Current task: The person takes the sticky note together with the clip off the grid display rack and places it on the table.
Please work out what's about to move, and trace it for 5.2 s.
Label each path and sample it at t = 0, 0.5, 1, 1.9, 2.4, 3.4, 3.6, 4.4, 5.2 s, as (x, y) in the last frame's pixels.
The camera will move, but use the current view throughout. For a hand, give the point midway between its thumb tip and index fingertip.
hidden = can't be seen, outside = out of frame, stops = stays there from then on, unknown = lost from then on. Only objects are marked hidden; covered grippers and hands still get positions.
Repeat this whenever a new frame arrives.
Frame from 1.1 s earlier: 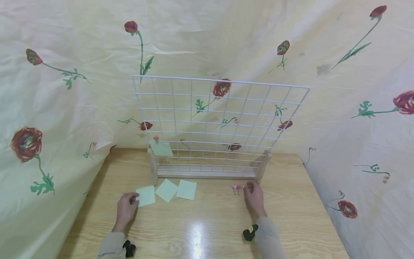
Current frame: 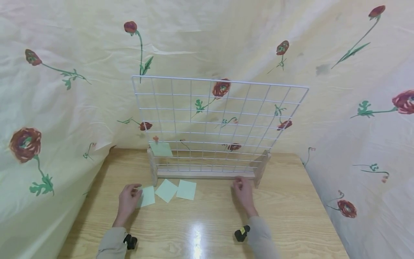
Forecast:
left hand: (147, 188) (152, 179) (155, 163) (156, 143) stops
right hand: (241, 180) (228, 176) (216, 167) (200, 156) (190, 151) (161, 142) stops

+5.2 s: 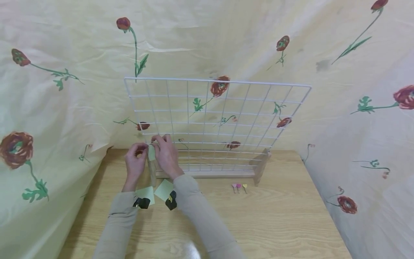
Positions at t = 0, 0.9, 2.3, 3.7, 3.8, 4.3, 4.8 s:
light green sticky note: (152, 153) (153, 165) (141, 186) (124, 200) (123, 200) (120, 203) (123, 204)
small clip with orange decoration: (154, 142) (158, 150) (189, 161) (225, 169) (229, 170) (246, 173) (253, 183)
left hand: (153, 147) (151, 161) (136, 182) (119, 196) stops
right hand: (158, 142) (164, 148) (195, 158) (230, 169) (233, 170) (251, 173) (258, 183)

